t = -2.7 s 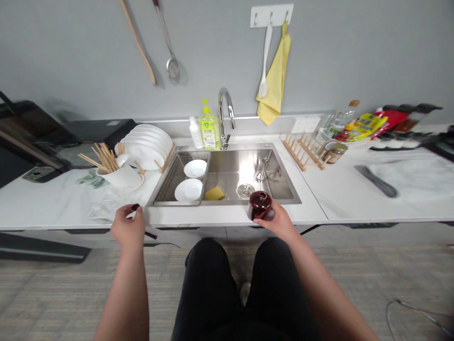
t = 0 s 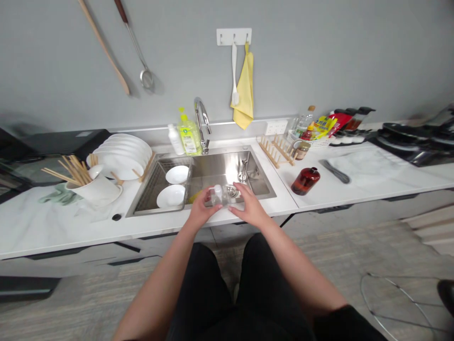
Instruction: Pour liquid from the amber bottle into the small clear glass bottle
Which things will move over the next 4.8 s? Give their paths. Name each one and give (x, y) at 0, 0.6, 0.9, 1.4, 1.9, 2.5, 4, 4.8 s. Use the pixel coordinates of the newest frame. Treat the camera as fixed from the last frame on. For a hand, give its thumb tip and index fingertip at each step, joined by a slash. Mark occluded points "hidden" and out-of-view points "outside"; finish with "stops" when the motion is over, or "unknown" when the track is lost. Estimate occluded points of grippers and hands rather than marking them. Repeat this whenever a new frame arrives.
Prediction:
white pump top with tube: (218, 190) (218, 198) (217, 201) (218, 199) (219, 197) (219, 198) (218, 198) (214, 194)
left hand: (222, 206)/(215, 188) (222, 204)/(225, 197) (224, 206)/(223, 199) (222, 202)/(222, 193) (223, 205)/(217, 190) (222, 205)/(220, 191) (223, 205)/(221, 196) (220, 198)/(216, 195)
right hand: (229, 209)/(232, 186) (221, 215)/(220, 195) (219, 217)/(218, 197) (222, 214)/(221, 195) (222, 213)/(221, 195) (222, 213)/(222, 193) (223, 215)/(222, 196) (224, 212)/(224, 191)

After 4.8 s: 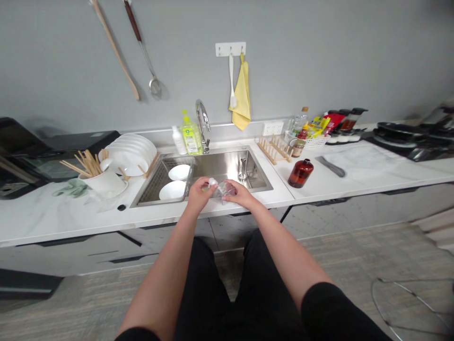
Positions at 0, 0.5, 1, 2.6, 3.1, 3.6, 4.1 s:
small clear glass bottle: (226, 190) (227, 191) (227, 191) (224, 191) (224, 190) (223, 191) (235, 195)
white pump top with tube: (212, 183) (209, 179) (206, 178) (77, 224) (88, 214) stops
left hand: (218, 186)/(214, 184) (211, 180)/(209, 174) (210, 179)/(205, 173) (83, 226)/(73, 235) (94, 216)/(81, 223) unknown
right hand: (221, 200)/(222, 183) (222, 200)/(222, 184) (221, 200)/(222, 184) (223, 198)/(224, 183) (223, 198)/(224, 183) (222, 198)/(224, 183) (235, 201)/(236, 186)

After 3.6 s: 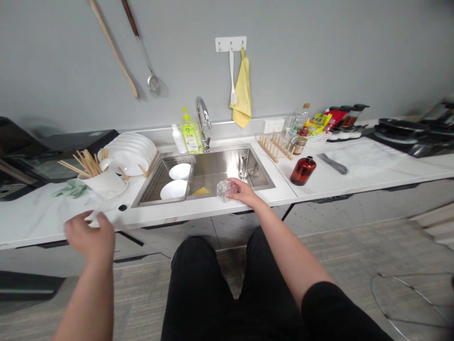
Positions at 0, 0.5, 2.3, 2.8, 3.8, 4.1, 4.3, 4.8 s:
amber bottle: (303, 170) (303, 170) (302, 168) (315, 182) (226, 232) (203, 227) (199, 224) (203, 183)
small clear glass bottle: (226, 189) (237, 194) (257, 193) (257, 193) (257, 193) (257, 193) (257, 193) (249, 173)
right hand: (225, 196)/(226, 181) (238, 200)/(239, 184) (290, 173)/(305, 170) (298, 186)/(312, 178) (220, 256)/(226, 215) (266, 207)/(273, 194) (260, 203)/(270, 179) (247, 183)/(249, 168)

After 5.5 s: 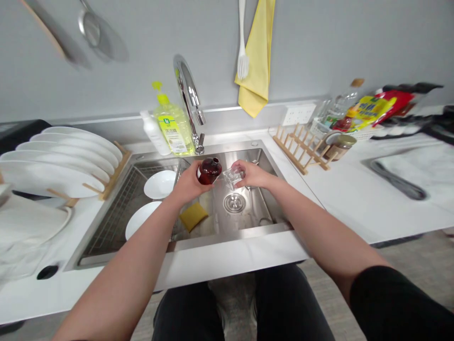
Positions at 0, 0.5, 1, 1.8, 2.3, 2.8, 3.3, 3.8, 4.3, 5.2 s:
amber bottle: (209, 171) (210, 177) (209, 177) (210, 179) stops
left hand: (214, 186)/(205, 165) (213, 191)/(211, 169) (212, 191)/(207, 172) (211, 192)/(210, 171) stops

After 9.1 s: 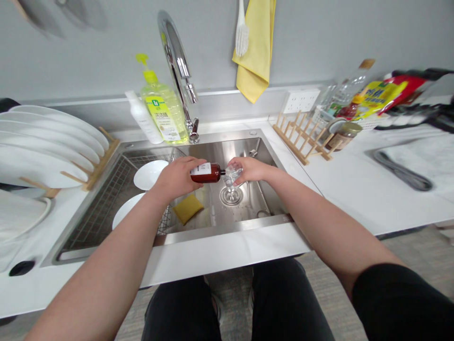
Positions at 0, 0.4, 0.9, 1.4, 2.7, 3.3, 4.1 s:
amber bottle: (206, 172) (207, 173) (207, 172) (206, 173) (205, 167) (191, 155) (192, 156)
small clear glass bottle: (233, 174) (233, 174) (234, 173) (234, 173) (232, 168) (234, 161) (352, 223)
left hand: (201, 183)/(206, 163) (201, 183)/(206, 163) (201, 183)/(206, 163) (201, 183)/(206, 163) (205, 181)/(203, 157) (198, 169)/(190, 149) (198, 172)/(191, 150)
right hand: (235, 186)/(228, 169) (234, 186)/(228, 169) (234, 186)/(228, 169) (234, 186)/(228, 170) (232, 180)/(228, 162) (233, 174)/(234, 150) (348, 233)/(360, 205)

